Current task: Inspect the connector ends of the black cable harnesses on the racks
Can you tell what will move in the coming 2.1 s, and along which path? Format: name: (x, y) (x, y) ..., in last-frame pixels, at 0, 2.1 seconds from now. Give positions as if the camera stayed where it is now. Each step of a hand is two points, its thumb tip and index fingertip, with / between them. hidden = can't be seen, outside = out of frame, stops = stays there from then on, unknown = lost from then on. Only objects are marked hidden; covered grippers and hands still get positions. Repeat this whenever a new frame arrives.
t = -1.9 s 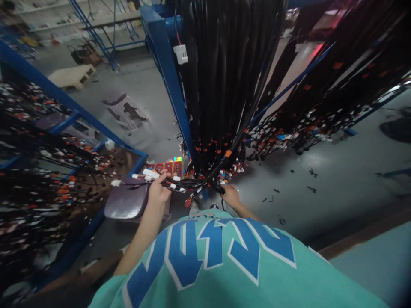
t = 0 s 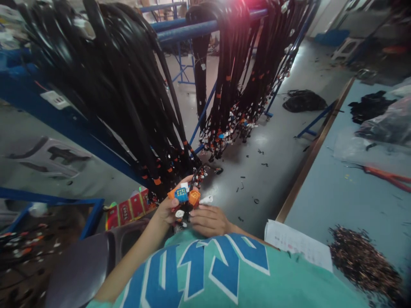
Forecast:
black cable harness with colored connectors: (186, 201) (223, 195)
left hand: (179, 199)/(193, 178) (212, 188)/(217, 186)
right hand: (196, 228)/(192, 229) (250, 171)/(248, 169)

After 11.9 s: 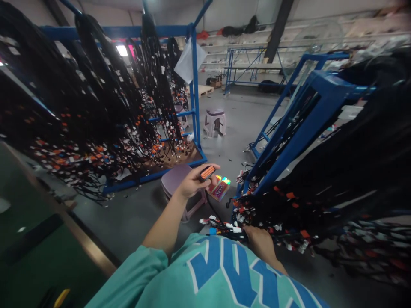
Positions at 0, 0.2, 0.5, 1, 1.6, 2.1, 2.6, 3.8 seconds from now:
black cable harness with colored connectors: (235, 231) (245, 233) (257, 230) (270, 231) (275, 236) (272, 235) (267, 233) (263, 234)
left hand: (213, 181)/(219, 168) (222, 183)/(230, 167) (254, 167)/(254, 166) (276, 167)/(275, 171) (290, 178)/(292, 179) (286, 178)/(283, 179) (276, 177)/(273, 178) (273, 182)/(269, 177)

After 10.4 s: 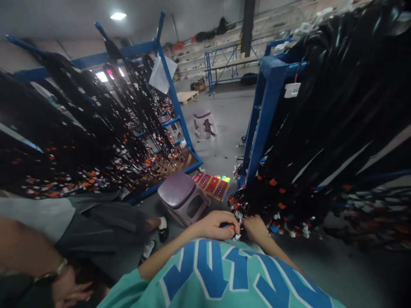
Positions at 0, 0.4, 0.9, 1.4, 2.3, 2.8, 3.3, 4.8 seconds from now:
black cable harness with colored connectors: (240, 231) (241, 231) (232, 229) (230, 229) (230, 230) (219, 237) (229, 232) (245, 221)
left hand: (234, 237)/(238, 239) (237, 234)/(237, 236) (209, 191)/(214, 198) (199, 179)/(211, 192) (201, 183)/(211, 196) (204, 190)/(213, 201) (204, 191)/(212, 201) (247, 190)/(249, 203)

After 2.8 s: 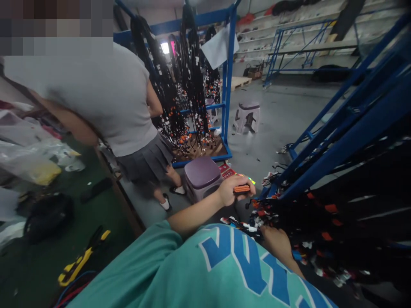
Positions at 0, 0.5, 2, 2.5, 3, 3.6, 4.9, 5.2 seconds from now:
black cable harness with colored connectors: (252, 229) (253, 229) (274, 227) (284, 249) (290, 203) (299, 220) (289, 239) (284, 238)
left hand: (249, 179)/(254, 193) (249, 180)/(253, 193) (303, 198)/(298, 212) (300, 193)/(296, 206) (179, 148)/(193, 146) (241, 137)/(273, 140) (341, 206)/(322, 204) (338, 209)/(322, 208)

